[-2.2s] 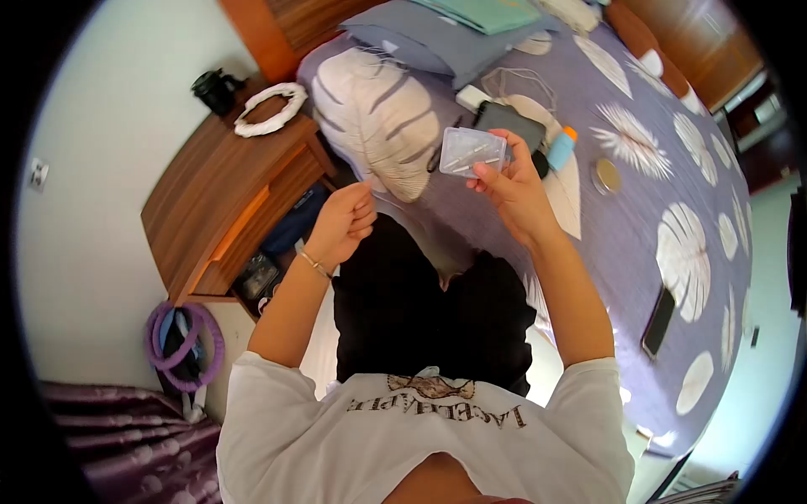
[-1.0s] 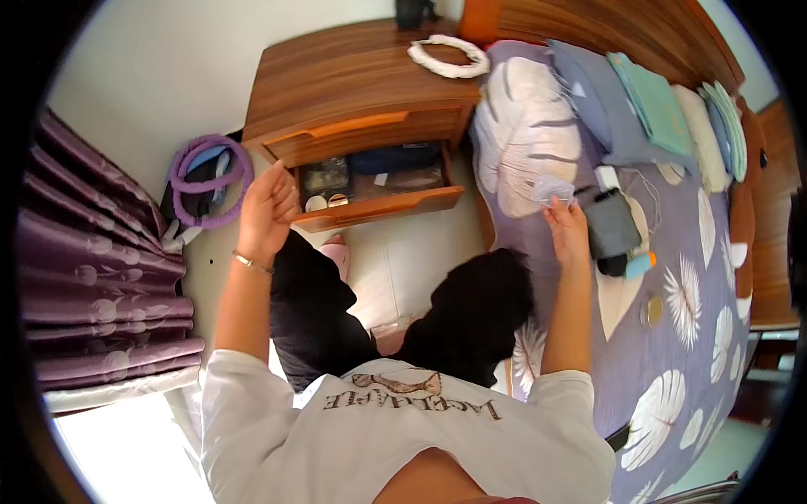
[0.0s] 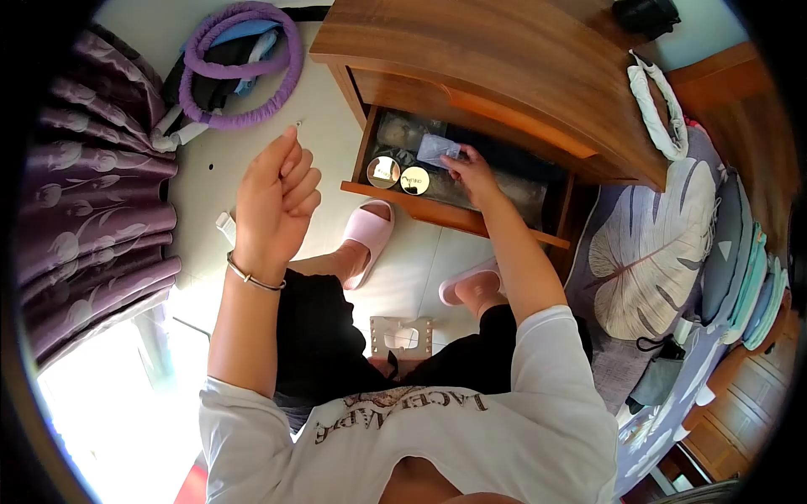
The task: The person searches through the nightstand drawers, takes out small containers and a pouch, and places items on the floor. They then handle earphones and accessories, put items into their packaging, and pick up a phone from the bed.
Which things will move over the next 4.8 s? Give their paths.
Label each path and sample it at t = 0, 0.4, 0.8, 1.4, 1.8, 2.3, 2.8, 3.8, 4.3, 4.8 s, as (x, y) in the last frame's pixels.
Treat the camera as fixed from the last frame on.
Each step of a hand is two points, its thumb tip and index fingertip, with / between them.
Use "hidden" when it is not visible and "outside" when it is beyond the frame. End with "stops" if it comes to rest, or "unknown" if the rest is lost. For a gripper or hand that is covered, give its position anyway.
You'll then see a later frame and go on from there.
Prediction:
small clear plastic box: (438, 150) (458, 176) (454, 189) hidden hidden hidden hidden hidden hidden (440, 187)
wooden drawer of cosmetics: (492, 120) (492, 120) (492, 120) (492, 120) (505, 119) (481, 228) (476, 260) (499, 116) (488, 117) (488, 117)
right hand: (442, 160)/(452, 150) (465, 181)/(468, 169) (463, 194)/(470, 184) (482, 190)/(490, 180) (580, 152)/(571, 146) (547, 264)/(539, 256) (519, 315)/(513, 297) (560, 157)/(553, 140) (495, 210)/(495, 199) (448, 195)/(452, 178)

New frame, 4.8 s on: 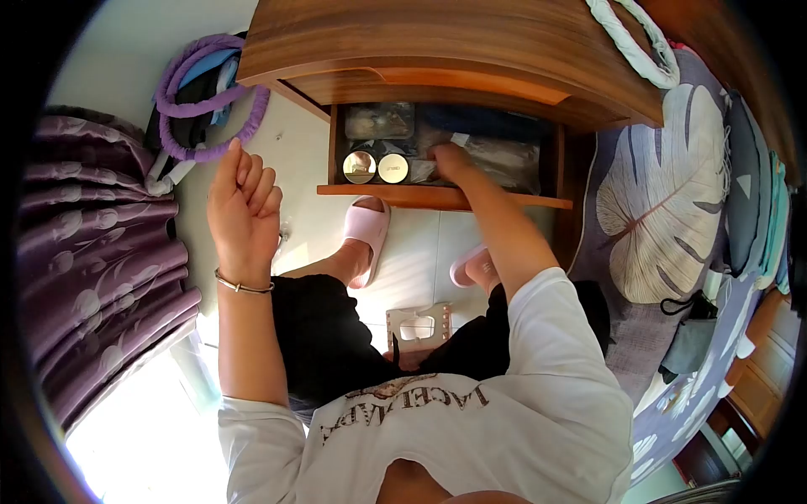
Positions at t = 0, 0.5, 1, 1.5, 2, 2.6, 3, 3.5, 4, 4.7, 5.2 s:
small clear plastic box: (424, 169) (429, 141) (432, 148) (375, 112) (362, 114) hidden hidden hidden hidden hidden hidden
wooden drawer of cosmetics: (454, 86) (454, 86) (454, 86) (454, 86) (454, 86) (454, 86) (454, 86) (454, 86) (452, 155) (448, 244) (444, 247)
right hand: (433, 175)/(434, 157) (441, 152)/(444, 146) (438, 159)/(444, 150) (377, 128)/(391, 112) (388, 124)/(371, 101) (362, 74)/(375, 54) (359, 88)/(370, 70) (435, 128)/(431, 106) (477, 178)/(455, 180) (468, 286)/(444, 283) unknown

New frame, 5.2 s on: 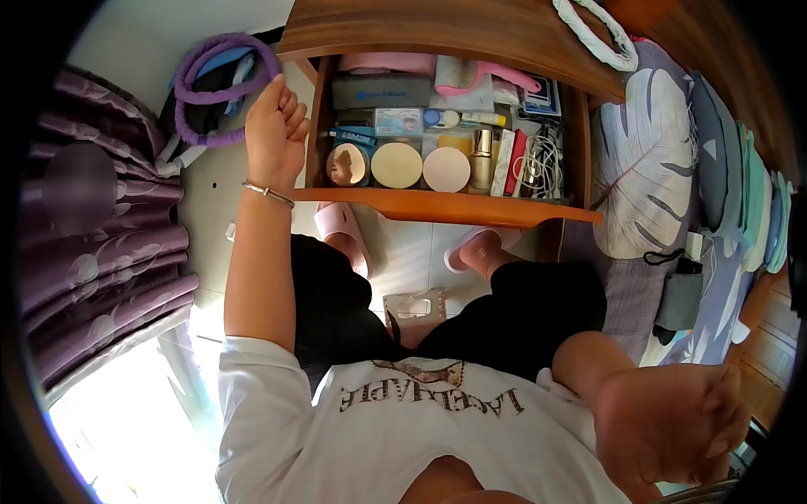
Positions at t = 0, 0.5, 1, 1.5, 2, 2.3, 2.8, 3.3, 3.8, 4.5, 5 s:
floss pick box with blue label: (398, 122) (398, 122) (398, 122) (396, 120) (421, 100) (493, 102) (427, 99) (384, 94) (396, 84) (378, 106) (410, 85)
grey glasses case: (382, 92) (382, 92) (382, 92) (382, 92) (382, 92) (382, 92) (382, 92) (382, 92) (382, 92) (358, 105) (382, 97)
right hand: outside/(691, 496) outside/(699, 495) (687, 357)/(710, 281) (421, 122)/(414, 108) (442, 124)/(445, 85) (499, 132)/(510, 105) (434, 123)/(437, 83) (405, 102)/(394, 74) (411, 107)/(414, 70) (393, 119)/(392, 91) (416, 111)/(420, 78)

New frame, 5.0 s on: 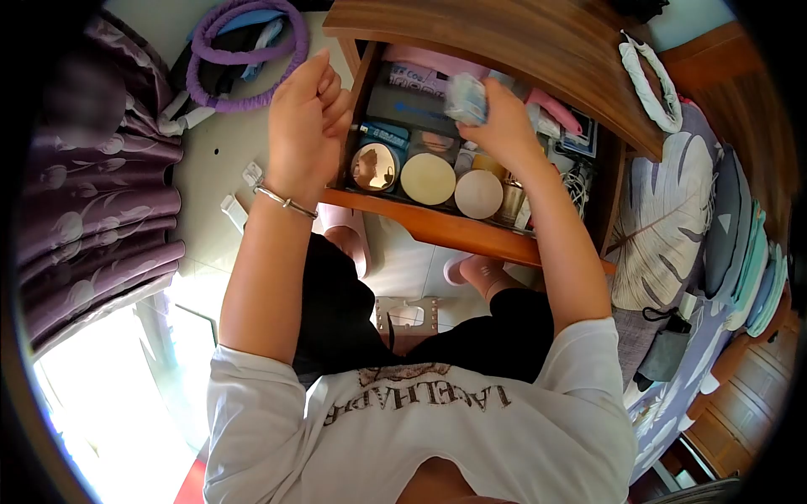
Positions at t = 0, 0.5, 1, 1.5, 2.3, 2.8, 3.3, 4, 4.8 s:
wooden drawer of cosmetics: (460, 229) (460, 229) (460, 229) (460, 229) (487, 199) (489, 200) (496, 151) (498, 89) (495, 93)
floss pick box with blue label: (467, 100) (496, 297) (532, 323) (553, 321) (570, 279) (590, 271) (563, 222) (570, 134) (421, 104)
right hand: (466, 129)/(478, 93) (495, 324)/(492, 282) (510, 347)/(517, 309) (549, 349)/(548, 299) (563, 290)/(558, 256) (579, 295)/(570, 239) (551, 236)/(555, 194) (567, 135)/(570, 112) (425, 119)/(445, 92)

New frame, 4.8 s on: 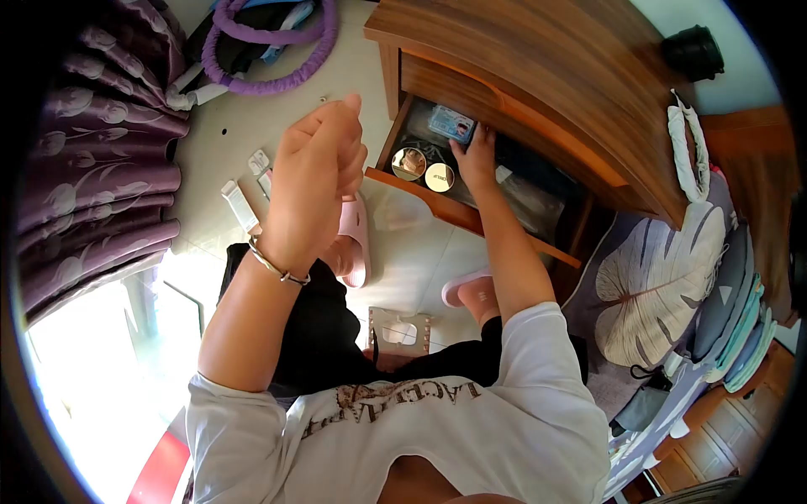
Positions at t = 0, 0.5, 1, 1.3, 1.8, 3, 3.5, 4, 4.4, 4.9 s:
left hand: (355, 105)/(336, 147) (358, 113)/(341, 155) (385, 119)/(364, 165) (430, 127)/(405, 171) (495, 186)/(466, 218) (404, 147)/(383, 189) (421, 139)/(402, 182) (436, 138)/(418, 180) (444, 144)/(423, 184) (452, 147)/(430, 186)
right hand: (453, 140)/(479, 115) (431, 126)/(445, 105) (450, 186)/(453, 185) (464, 192)/(468, 187) (553, 245)/(553, 238) (558, 214)/(555, 213) (549, 216)/(549, 216) (548, 225)/(547, 225) (542, 211)/(538, 216) (503, 190)/(496, 179)

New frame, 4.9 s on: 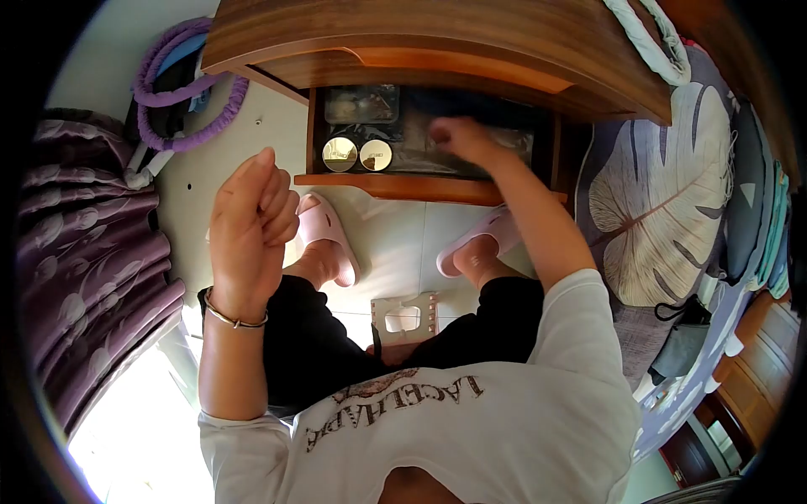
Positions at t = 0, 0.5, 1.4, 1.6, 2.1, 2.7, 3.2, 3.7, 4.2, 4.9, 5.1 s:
jar with gold lid: (339, 154) (339, 154) (339, 154) (339, 154) (341, 158) (400, 147) (405, 150) (430, 128) (495, 149) (524, 168) (525, 167)
jar with lettered gold lid: (375, 155) (379, 156) (432, 158) stops
left hand: (265, 153)/(260, 203) (260, 151)/(257, 198) (265, 155)/(260, 204) (256, 151)/(253, 200) (237, 141)/(236, 190) (233, 149)/(231, 200) (225, 152)/(224, 203) (220, 151)/(219, 200) (235, 148)/(231, 197) (232, 144)/(231, 191) (232, 144)/(231, 191)
right hand: (446, 144)/(435, 135) (390, 153)/(371, 146) (444, 158)/(431, 147) (423, 158)/(393, 142) (352, 150)/(333, 143) (406, 146)/(395, 135) (415, 164)/(405, 143) (444, 146)/(435, 110) (506, 163)/(496, 133) (529, 155)/(523, 147) (534, 154)/(526, 149)

